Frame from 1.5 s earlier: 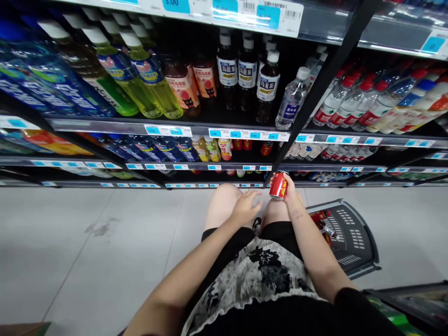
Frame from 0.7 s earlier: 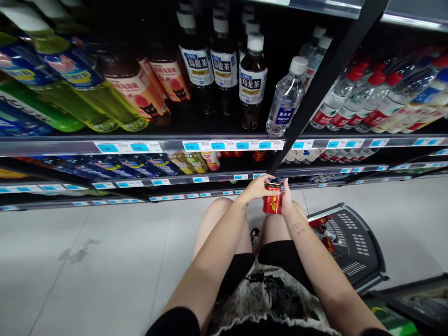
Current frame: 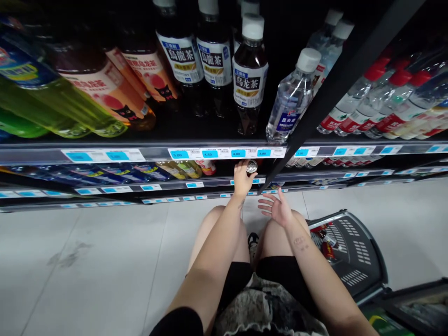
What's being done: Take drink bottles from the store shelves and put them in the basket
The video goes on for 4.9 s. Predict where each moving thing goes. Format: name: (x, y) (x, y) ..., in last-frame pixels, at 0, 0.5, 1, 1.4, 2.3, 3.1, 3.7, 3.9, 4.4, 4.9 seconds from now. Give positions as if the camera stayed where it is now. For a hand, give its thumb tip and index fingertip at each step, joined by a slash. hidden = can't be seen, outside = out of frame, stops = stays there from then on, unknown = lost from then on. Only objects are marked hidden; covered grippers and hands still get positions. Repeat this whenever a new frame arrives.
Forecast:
red drink can: (251, 169) (257, 168) (255, 167) (253, 167) (254, 168) (256, 167) (260, 166) (261, 166) (261, 165) hidden
left hand: (256, 173)/(252, 159) (260, 173)/(259, 161) (258, 169)/(255, 158) (255, 174)/(248, 159) (254, 177)/(248, 166) (260, 172)/(249, 166) (253, 174)/(244, 162) (255, 174)/(251, 159) (262, 185)/(265, 165) unknown
right hand: (279, 188)/(263, 195) (276, 188)/(261, 194) (279, 187)/(264, 194) (278, 189)/(262, 196) (272, 200)/(263, 202) (276, 192)/(266, 195) stops

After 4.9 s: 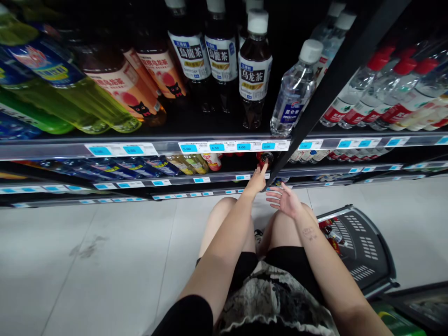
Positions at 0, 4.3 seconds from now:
right hand: (281, 183)/(271, 189) (349, 238)/(352, 234)

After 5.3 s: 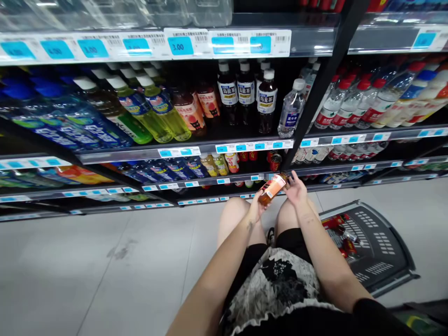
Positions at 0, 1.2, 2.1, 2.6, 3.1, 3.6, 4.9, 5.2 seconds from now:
peach tea bottle with pink label: (273, 189) (277, 181) (290, 186) (297, 186) (268, 188) (217, 142) (210, 115) (210, 111)
left hand: (262, 190)/(270, 194) (286, 201)/(274, 191) (290, 211)/(286, 193) (297, 215)/(296, 195) (279, 194)/(267, 190) (236, 143)/(214, 134) (213, 133)/(209, 99) (210, 125)/(209, 97)
right hand: (294, 178)/(292, 173) (281, 184)/(278, 181) unknown

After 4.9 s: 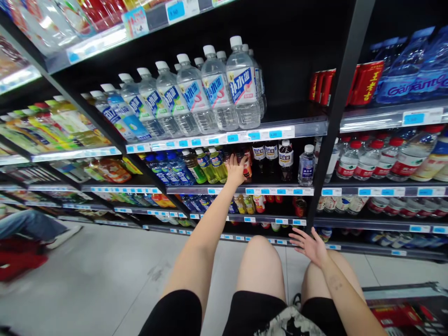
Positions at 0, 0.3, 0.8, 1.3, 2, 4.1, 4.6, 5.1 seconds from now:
dark oolong tea bottle with white cap: (286, 160) (286, 160) (286, 160) (286, 160) (286, 160) (290, 159) (296, 158) (296, 158)
left hand: (246, 178)/(246, 157) (245, 173)/(246, 155) (247, 171)/(245, 155) (245, 171)/(246, 155) (251, 254)/(254, 241) (292, 173)/(279, 166) (279, 226)/(279, 209) (253, 335)/(264, 331)
right hand: (310, 227)/(293, 229) (307, 228)/(291, 230) (310, 228)/(293, 230) (308, 229)/(292, 230) (304, 228)/(290, 231) (275, 256)/(282, 246) unknown

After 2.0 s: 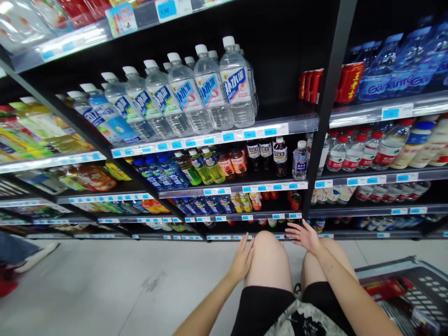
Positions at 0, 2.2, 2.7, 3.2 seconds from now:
dark oolong tea bottle with white cap: (280, 156) (284, 155) (292, 153) (292, 153)
left hand: (251, 249)/(254, 237) (286, 168)/(273, 162) (277, 219)/(276, 203) (258, 325)/(269, 321)
right hand: (300, 220)/(287, 224) (274, 249)/(280, 240) unknown

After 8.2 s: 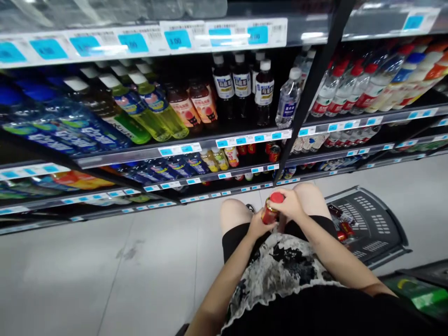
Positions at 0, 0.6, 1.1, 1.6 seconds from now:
red bottle with red cap and yellow lettering: (272, 209) (267, 198) (277, 202) (273, 199)
left hand: (277, 224)/(271, 213) (274, 213)/(271, 209) (279, 219)/(275, 211) (279, 219)/(274, 215)

